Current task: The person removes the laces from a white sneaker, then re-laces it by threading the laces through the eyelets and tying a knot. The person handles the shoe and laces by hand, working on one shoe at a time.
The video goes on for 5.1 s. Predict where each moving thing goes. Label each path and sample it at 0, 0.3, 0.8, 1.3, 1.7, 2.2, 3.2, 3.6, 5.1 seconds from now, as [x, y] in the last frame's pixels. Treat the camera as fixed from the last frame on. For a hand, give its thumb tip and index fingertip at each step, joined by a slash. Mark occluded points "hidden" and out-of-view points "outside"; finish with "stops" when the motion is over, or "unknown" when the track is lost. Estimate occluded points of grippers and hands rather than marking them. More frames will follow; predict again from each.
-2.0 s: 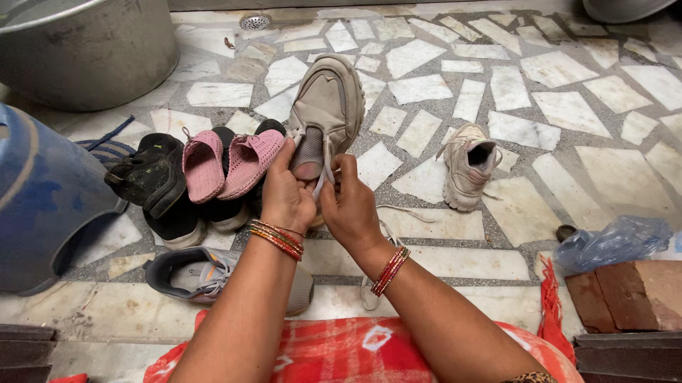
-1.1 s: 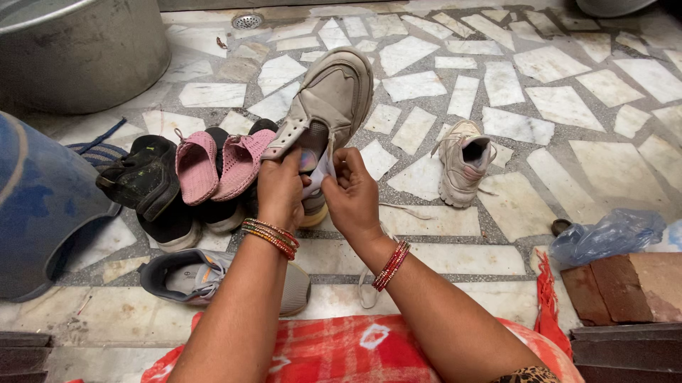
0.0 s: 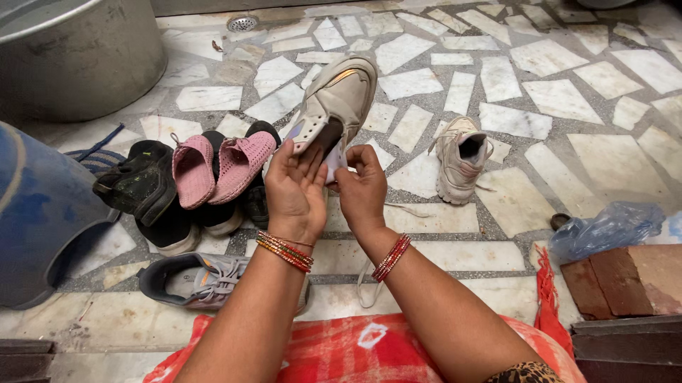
off-white chunky sneaker: [330, 112] [321, 111] [320, 113] [302, 114] [314, 113] [319, 114] [341, 121] [340, 121] [316, 136]
white shoelace: [363, 277] [363, 277] [363, 277] [363, 277] [364, 247] [349, 214] hidden hidden [359, 237]
left hand: [289, 146]/[306, 140] [279, 135]/[304, 131] [286, 141]/[308, 129] [271, 139]/[288, 130] [280, 141]/[300, 130] [274, 142]/[297, 130] [295, 146]/[316, 142] [297, 146]/[316, 141] [312, 149]/[334, 152]
right hand: [338, 169]/[343, 158] [328, 170]/[334, 159] [326, 165]/[331, 153] [389, 193]/[388, 192] [375, 217]/[370, 215] [391, 128]/[386, 123] [356, 147]/[359, 142] [356, 147]/[359, 143] [350, 149]/[349, 144]

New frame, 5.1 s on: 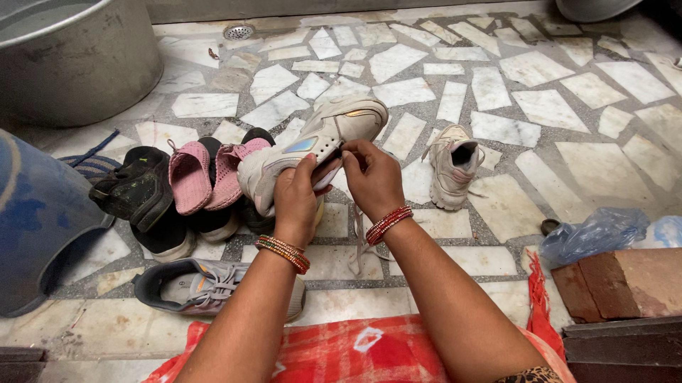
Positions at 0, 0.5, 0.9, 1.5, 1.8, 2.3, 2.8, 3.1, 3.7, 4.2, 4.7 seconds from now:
off-white chunky sneaker: [313, 144] [306, 117] [304, 110] [307, 109] [310, 110] [310, 116] [300, 143] [292, 139] [305, 144] [308, 148] [317, 144]
white shoelace: [360, 236] [358, 226] [356, 222] [360, 216] [361, 225] [364, 230] [357, 170] [392, 113] [349, 194] [343, 207] [340, 216]
left hand: [309, 155]/[331, 159] [334, 127]/[331, 162] [340, 123]/[338, 156] [341, 127]/[342, 154] [330, 119]/[336, 151] [325, 124]/[332, 143] [312, 145]/[319, 167] [308, 145]/[305, 173] [292, 148]/[314, 151] [302, 157]/[314, 161] [309, 154]/[315, 156]
right hand: [346, 156]/[345, 151] [347, 126]/[346, 125] [349, 118]/[346, 117] [353, 126]/[350, 122] [355, 126]/[357, 121] [350, 122]/[347, 119] outside outside [348, 139]/[344, 142] [330, 158]/[330, 157] [331, 152]/[331, 147]

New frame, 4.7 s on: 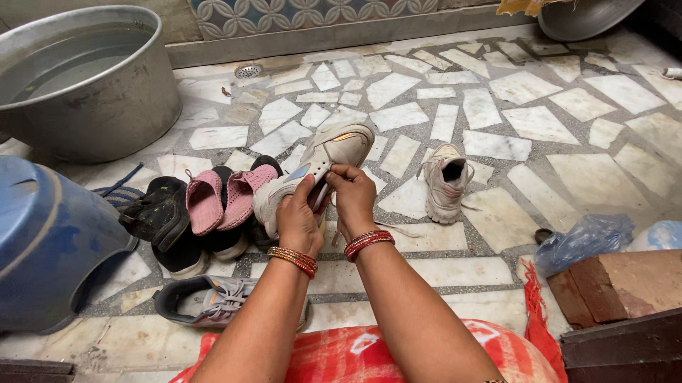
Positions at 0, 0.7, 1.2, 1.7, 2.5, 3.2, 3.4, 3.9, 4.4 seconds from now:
off-white chunky sneaker: [314, 167] [314, 169] [303, 172] [303, 173] [306, 177] [304, 180] [302, 180] [298, 177] [308, 177]
white shoelace: [336, 230] [335, 234] [329, 226] [329, 211] [329, 217] [336, 196] [331, 211] [324, 213] [331, 225]
left hand: [307, 176]/[313, 178] [305, 182]/[311, 185] [296, 183]/[303, 186] [287, 187]/[295, 184] [293, 188]/[302, 188] [290, 191]/[297, 192] [288, 191]/[296, 192] [286, 188]/[294, 186] [298, 191]/[307, 191]
right hand: [328, 174]/[327, 169] [324, 177]/[325, 173] [316, 180]/[317, 174] [340, 162]/[338, 161] [325, 188]/[325, 184] [386, 121]/[387, 118] [361, 139]/[361, 138] [331, 179]/[331, 179] [324, 189]/[324, 186]

